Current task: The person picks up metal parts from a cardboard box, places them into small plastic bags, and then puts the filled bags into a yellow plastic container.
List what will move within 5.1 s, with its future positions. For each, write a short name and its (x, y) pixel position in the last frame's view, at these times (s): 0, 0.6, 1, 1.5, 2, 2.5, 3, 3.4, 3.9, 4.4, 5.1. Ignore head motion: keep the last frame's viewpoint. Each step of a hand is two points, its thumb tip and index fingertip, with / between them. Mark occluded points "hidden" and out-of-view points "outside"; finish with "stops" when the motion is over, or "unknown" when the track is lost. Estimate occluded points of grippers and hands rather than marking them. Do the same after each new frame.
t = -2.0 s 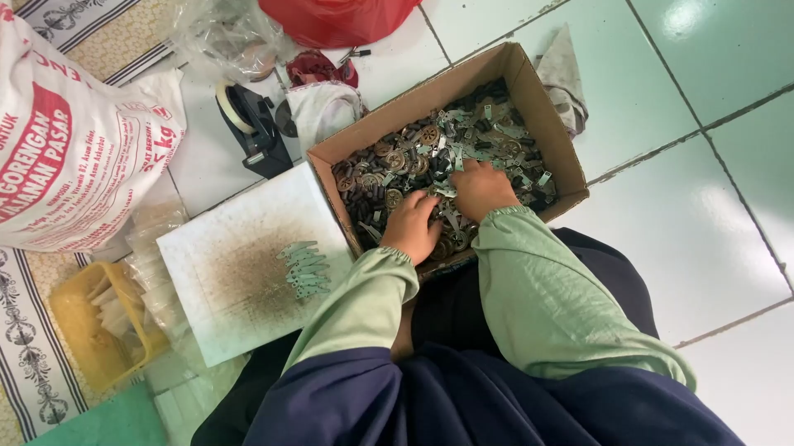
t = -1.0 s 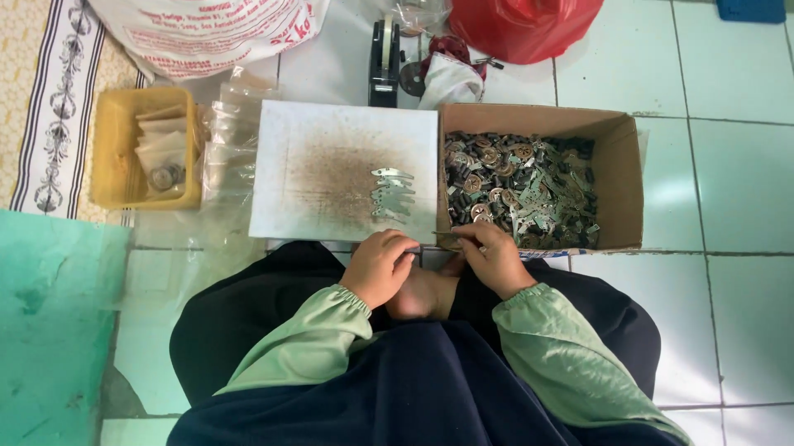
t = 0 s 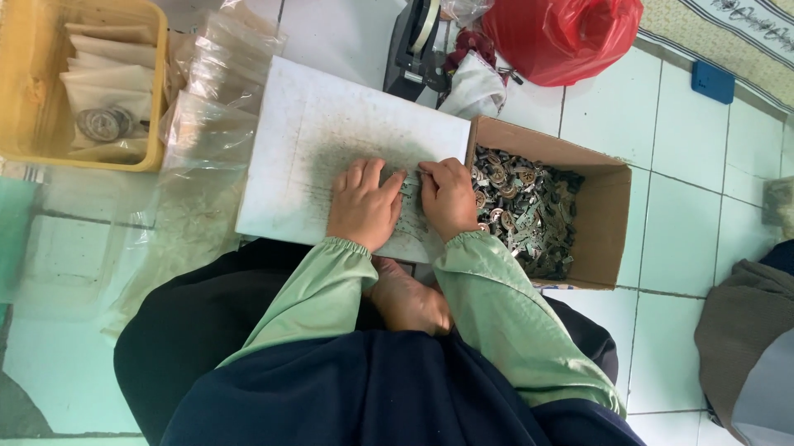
flat silver metal lever: hidden hidden hidden hidden (506, 254) (431, 297) (413, 254) (403, 242) stops
flat silver metal lever: hidden hidden hidden hidden (513, 253) (410, 289) (394, 255) (396, 236) (405, 230) stops
left hand: (397, 195)/(400, 177) (465, 284)/(469, 266) (490, 292)/(485, 279) (493, 262)/(485, 252) (502, 253)/(506, 235) (402, 287)/(400, 277) (391, 254)/(386, 244) (385, 252)/(387, 243) (384, 248)/(385, 246) (390, 246)/(393, 234) (389, 245)/(392, 231)
right hand: (427, 176)/(423, 165) (488, 271)/(485, 258) (515, 274)/(507, 265) (499, 258)/(503, 254) (501, 259)/(504, 253) (430, 294)/(431, 289) (411, 255)/(413, 248) (408, 244)/(408, 240) (424, 243)/(423, 240) (421, 232)/(428, 212) (415, 234)/(424, 213)

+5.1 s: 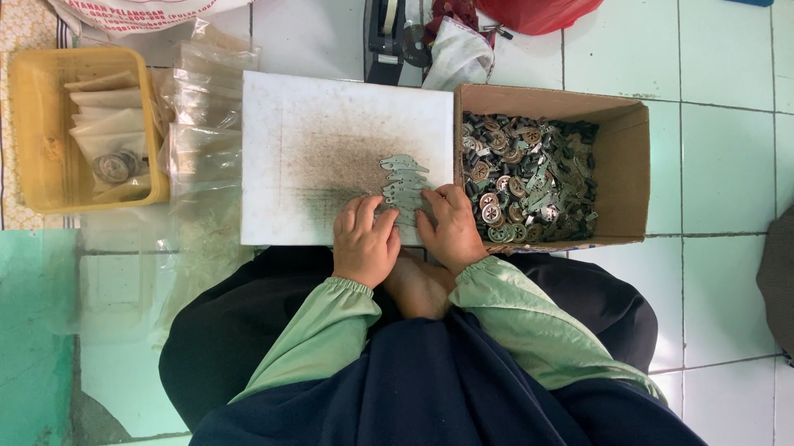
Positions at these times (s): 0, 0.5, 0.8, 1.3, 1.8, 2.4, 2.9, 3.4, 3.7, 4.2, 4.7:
small clear plastic bag: hidden hidden hidden hidden hidden (213, 216) (231, 174) (222, 241) (332, 277) (418, 309) (399, 293)
left hand: (395, 227)/(395, 213) (394, 226)/(395, 212) (394, 230)/(392, 217) (401, 247)/(401, 229) (277, 277)/(271, 278) (181, 225)/(180, 214) (203, 217)/(212, 211) (240, 251)/(219, 210) (262, 250)/(249, 225) (385, 285)/(396, 275) (357, 293)/(359, 291)
right hand: (420, 212)/(425, 190) (422, 211)/(426, 188) (428, 230)/(426, 213) (420, 255)/(416, 235) (387, 292)/(382, 276) (224, 185)/(220, 180) (227, 147)/(235, 145) (264, 244)/(253, 240) (357, 274)/(353, 274) (442, 311)/(418, 311) (458, 308)/(447, 317)

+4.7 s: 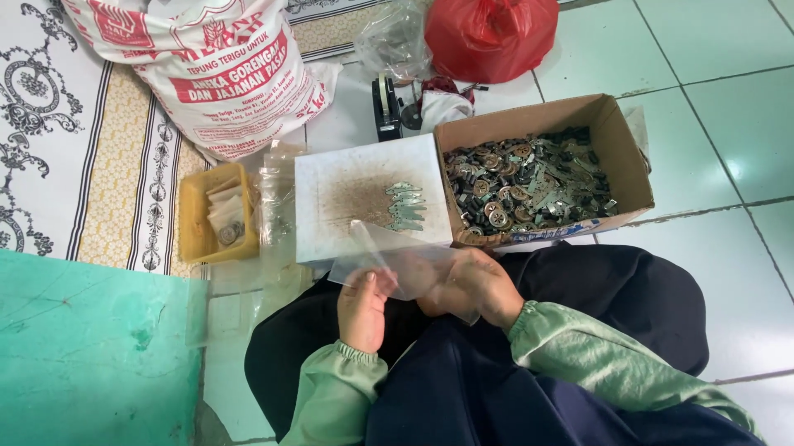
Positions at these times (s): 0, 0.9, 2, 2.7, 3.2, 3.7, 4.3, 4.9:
small clear plastic bag: (403, 269) (440, 283) (423, 262) (416, 275) (401, 276) (391, 290) (381, 284) (350, 286)
left hand: (372, 273)/(374, 272) (429, 307)/(425, 291) (381, 281)/(378, 268) (398, 305)/(404, 312) (392, 298)/(386, 302) (377, 308)/(386, 300) (363, 293)/(377, 287) (335, 303)/(348, 281)
right hand: (455, 276)/(446, 283) (465, 284)/(471, 278) (462, 250)/(461, 253) (426, 295)/(424, 295) (411, 315)/(400, 317) (395, 426)/(390, 401) (380, 254)/(375, 266) (421, 244)/(418, 219)

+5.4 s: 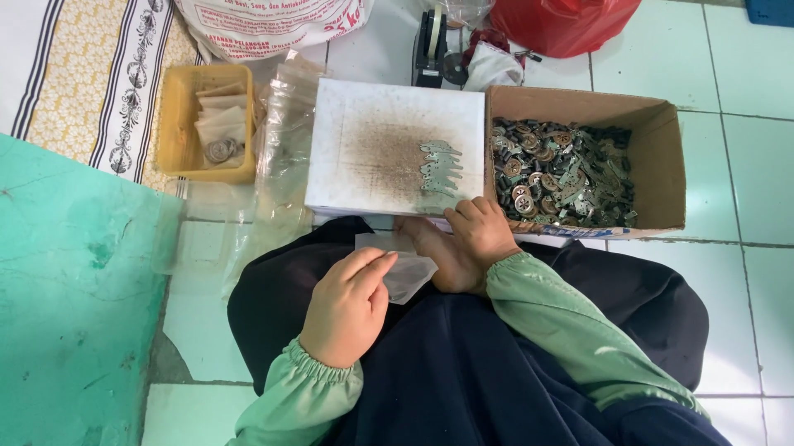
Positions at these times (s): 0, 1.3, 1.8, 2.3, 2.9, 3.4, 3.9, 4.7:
small clear plastic bag: (399, 269) (417, 274) (419, 269) (438, 285) (427, 271) (427, 259) (431, 256) (425, 261)
flat silver metal lever: (434, 208) (439, 203) (440, 233) hidden hidden hidden hidden hidden
flat silver metal lever: (437, 188) (437, 188) (437, 188) (437, 188) (441, 196) (474, 225) hidden hidden
flat silver metal lever: hidden hidden (445, 176) (445, 176) (445, 176) (445, 176) (445, 176) (435, 207)
left hand: (378, 272)/(396, 256) (386, 270)/(406, 254) (388, 262)/(407, 247) (396, 268)/(428, 252) (390, 266)/(414, 246) (393, 255)/(414, 234) (398, 246)/(420, 223) (389, 257)/(411, 235)
right hand: (455, 215)/(447, 213) (450, 216)/(450, 210) (461, 237)/(454, 231) (483, 174)/(480, 168) (443, 223)/(449, 198) (480, 222)/(475, 219) (470, 213)/(464, 205) (445, 215)/(451, 211)

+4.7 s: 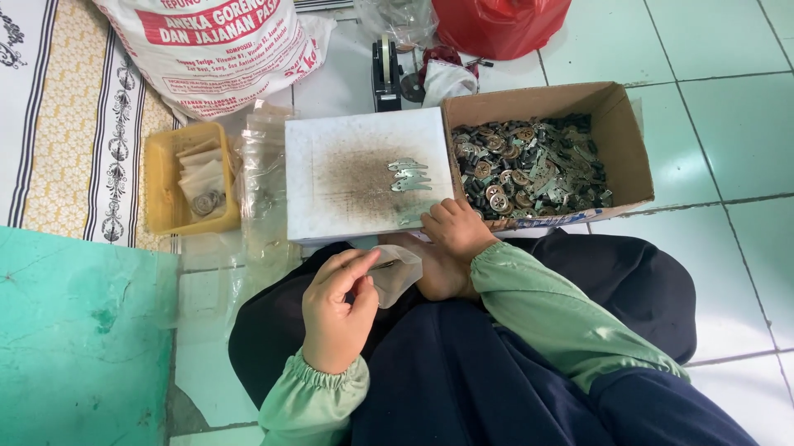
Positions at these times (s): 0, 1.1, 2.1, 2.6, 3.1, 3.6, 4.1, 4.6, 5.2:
small clear plastic bag: (395, 274) (387, 255) (393, 259) (390, 276) (388, 271) (392, 275) (413, 274) (409, 269) (423, 281)
flat silver metal lever: (411, 187) (404, 187) (450, 228) hidden hidden hidden hidden hidden hidden
flat silver metal lever: (412, 180) (412, 180) (412, 180) (412, 180) (416, 194) (426, 224) (439, 272) hidden hidden
left hand: (362, 276)/(376, 252) (366, 248)/(380, 221) (363, 261)/(373, 232) (352, 280)/(365, 257) (356, 275)/(367, 251) (363, 279)/(373, 255) (384, 277)/(398, 251) (371, 268)/(389, 247) (389, 283)/(405, 262)
right hand: (423, 226)/(427, 221) (418, 188)/(415, 180) (473, 225)/(462, 223) (439, 177)/(435, 169) (429, 209)/(432, 195) (446, 228)/(446, 232) (456, 277)/(464, 272) (448, 187)/(450, 193) (426, 206)/(429, 194)

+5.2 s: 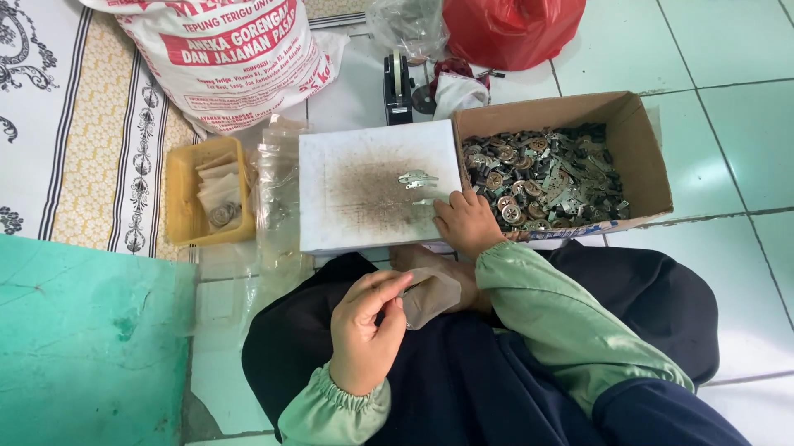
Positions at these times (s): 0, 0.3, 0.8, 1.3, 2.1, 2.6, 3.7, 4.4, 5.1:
small clear plastic bag: (429, 295) (434, 293) (430, 292) (417, 304) (413, 288) (415, 289) (437, 295) (433, 286) (428, 281)
flat silver metal lever: (426, 201) (432, 233) (450, 282) hidden hidden hidden hidden hidden hidden
flat silver metal lever: (419, 183) (419, 183) (419, 183) (419, 183) (420, 202) (435, 236) hidden hidden hidden
flat silver metal lever: (418, 178) (418, 178) (418, 178) (418, 178) (415, 195) (415, 195) (414, 199) (468, 215) hidden
left hand: (395, 297)/(411, 275) (400, 295)/(416, 274) (397, 294)/(411, 271) (380, 303)/(396, 284) (383, 292)/(394, 269) (384, 292)/(397, 270) (402, 295)/(419, 276) (401, 290)/(415, 264) (395, 282)/(412, 263)
right hand: (435, 217)/(439, 204) (449, 240)/(444, 232) (451, 302)/(463, 286) (473, 183)/(469, 180) (433, 214)/(433, 206) (444, 236)/(441, 234) (425, 213)/(429, 199) (479, 218)/(474, 217) (440, 195)/(437, 188)

